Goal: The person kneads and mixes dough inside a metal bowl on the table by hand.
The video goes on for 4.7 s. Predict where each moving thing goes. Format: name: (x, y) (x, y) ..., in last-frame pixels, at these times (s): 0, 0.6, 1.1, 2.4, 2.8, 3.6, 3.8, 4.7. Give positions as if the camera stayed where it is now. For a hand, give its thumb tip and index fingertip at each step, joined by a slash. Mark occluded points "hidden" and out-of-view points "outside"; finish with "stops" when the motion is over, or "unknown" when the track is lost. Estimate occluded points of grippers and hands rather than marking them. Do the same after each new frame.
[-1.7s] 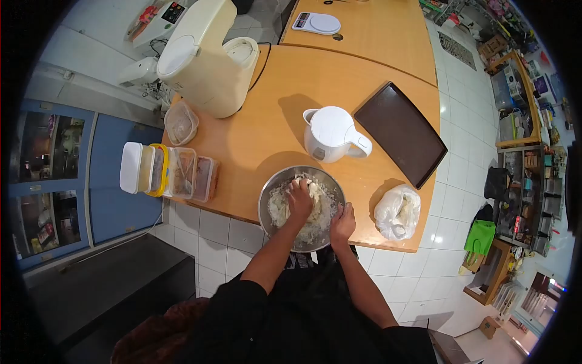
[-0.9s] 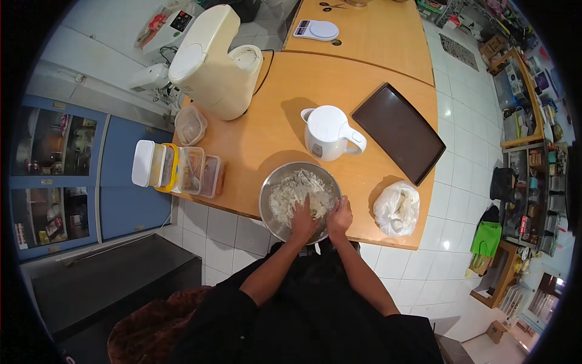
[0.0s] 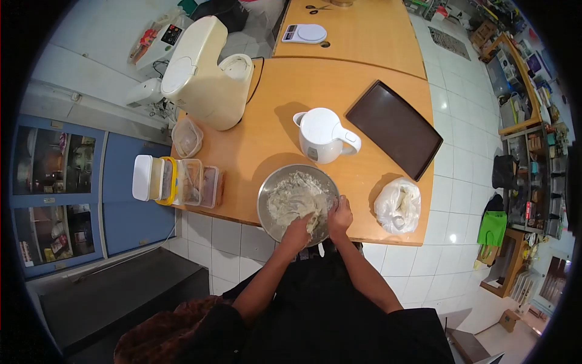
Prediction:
pale lump of dough: (306, 220) (303, 217) (306, 198) (297, 214) (306, 210) (304, 211) (308, 211) (310, 193)
left hand: (308, 234)/(311, 213) (307, 232)/(308, 212) (310, 202)/(303, 189) (306, 227)/(306, 206) (313, 221)/(311, 198) (308, 227)/(312, 200) (313, 224)/(321, 207) (310, 195)/(307, 184)

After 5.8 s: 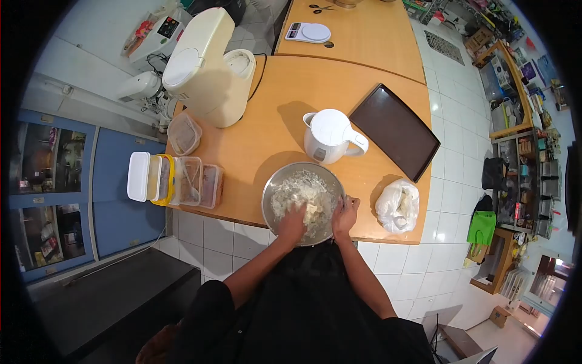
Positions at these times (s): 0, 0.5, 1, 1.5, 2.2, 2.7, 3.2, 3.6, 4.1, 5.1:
pale lump of dough: (306, 212) (313, 221) (302, 217) (308, 197) (303, 204) (304, 203) (307, 218) (299, 211) (313, 210) (298, 212)
left hand: (305, 227)/(304, 202) (318, 229)/(326, 212) (301, 230)/(300, 209) (313, 203)/(306, 188) (295, 196)/(292, 180) (308, 218)/(293, 192) (306, 229)/(317, 213) (298, 223)/(299, 201) (320, 217)/(305, 199) (299, 224)/(302, 204)

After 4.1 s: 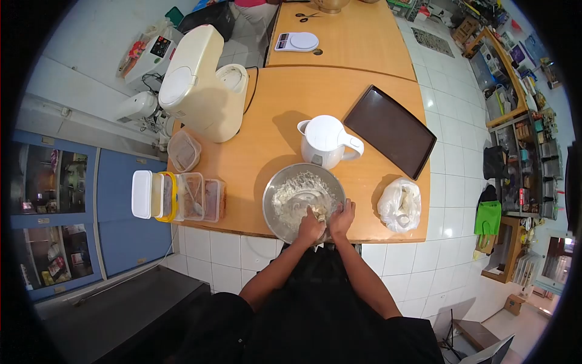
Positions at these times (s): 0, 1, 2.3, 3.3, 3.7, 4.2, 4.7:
pale lump of dough: (316, 217) (300, 220) (306, 199) (311, 226) (300, 218) (307, 213) (303, 228)
left hand: (323, 223)/(307, 206) (302, 231)/(303, 211) (311, 207)/(305, 191) (315, 235)/(321, 220) (305, 231)/(298, 209) (312, 224)/(310, 204) (305, 237)/(308, 219)

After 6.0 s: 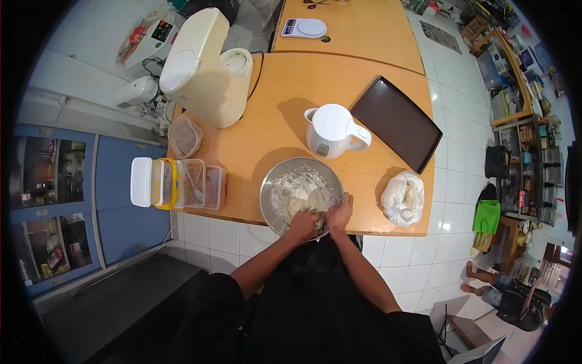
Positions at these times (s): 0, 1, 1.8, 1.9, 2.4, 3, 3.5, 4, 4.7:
pale lump of dough: (311, 217) (312, 203) (300, 208) (300, 206) (307, 205) (312, 199) (304, 179) (302, 191) (302, 208)
left hand: (316, 231)/(322, 214) (314, 210)/(316, 190) (297, 218)/(304, 200) (298, 215)/(304, 193) (314, 216)/(308, 200) (316, 203)/(310, 194) (308, 182)/(301, 170) (313, 203)/(301, 182) (303, 222)/(305, 202)

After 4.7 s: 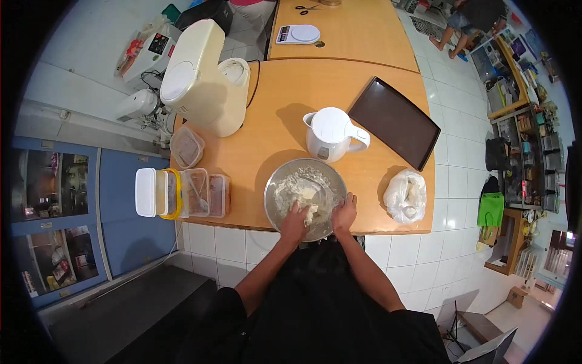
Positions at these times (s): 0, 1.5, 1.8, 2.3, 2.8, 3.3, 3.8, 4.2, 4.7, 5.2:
pale lump of dough: (306, 211) (310, 219) (309, 211) (315, 213) (313, 208) (306, 186) (306, 203) (310, 200) (312, 202) (319, 215)
left hand: (308, 225)/(308, 205) (310, 231)/(320, 211) (309, 217)/(315, 195) (317, 223)/(319, 201) (318, 213)/(312, 196) (306, 187)/(301, 171) (311, 216)/(310, 192) (315, 214)/(316, 190) (319, 209)/(313, 188) (322, 224)/(328, 206)
right hand: (342, 201)/(346, 197) (344, 198)/(348, 193) (343, 198)/(348, 195) (344, 199)/(349, 196) (342, 200)/(346, 198) (341, 202)/(345, 198) (341, 198)/(344, 196) (333, 183)/(340, 174) (346, 194)/(351, 184) (344, 187)/(345, 183)

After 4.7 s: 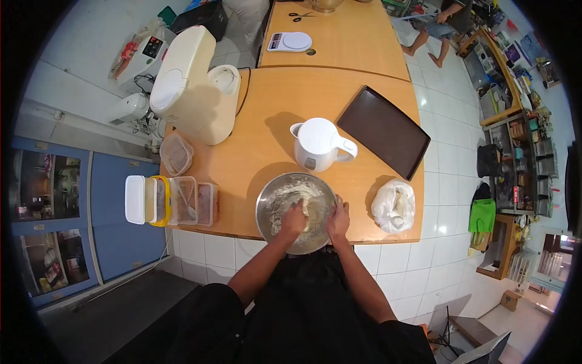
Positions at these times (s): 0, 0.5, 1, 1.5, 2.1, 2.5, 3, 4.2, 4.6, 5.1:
pale lump of dough: (299, 212) (306, 225) (303, 220) (306, 221) (297, 230) (301, 219) (303, 220) (300, 230) (303, 222) (302, 220)
left hand: (306, 218)/(300, 198) (309, 234)/(314, 216) (306, 227)/(308, 206) (308, 232)/(315, 215) (295, 241)/(307, 223) (295, 230)/(305, 204) (303, 231)/(307, 207) (301, 243)/(310, 225) (301, 228)/(311, 211) (310, 223)/(304, 210)
right hand: (333, 205)/(338, 195) (331, 197)/(332, 193) (331, 197)/(332, 193) (328, 193)/(329, 191) (333, 194)/(335, 191) (333, 197)/(335, 193) (334, 197)/(337, 194) (334, 200)/(336, 198) stops

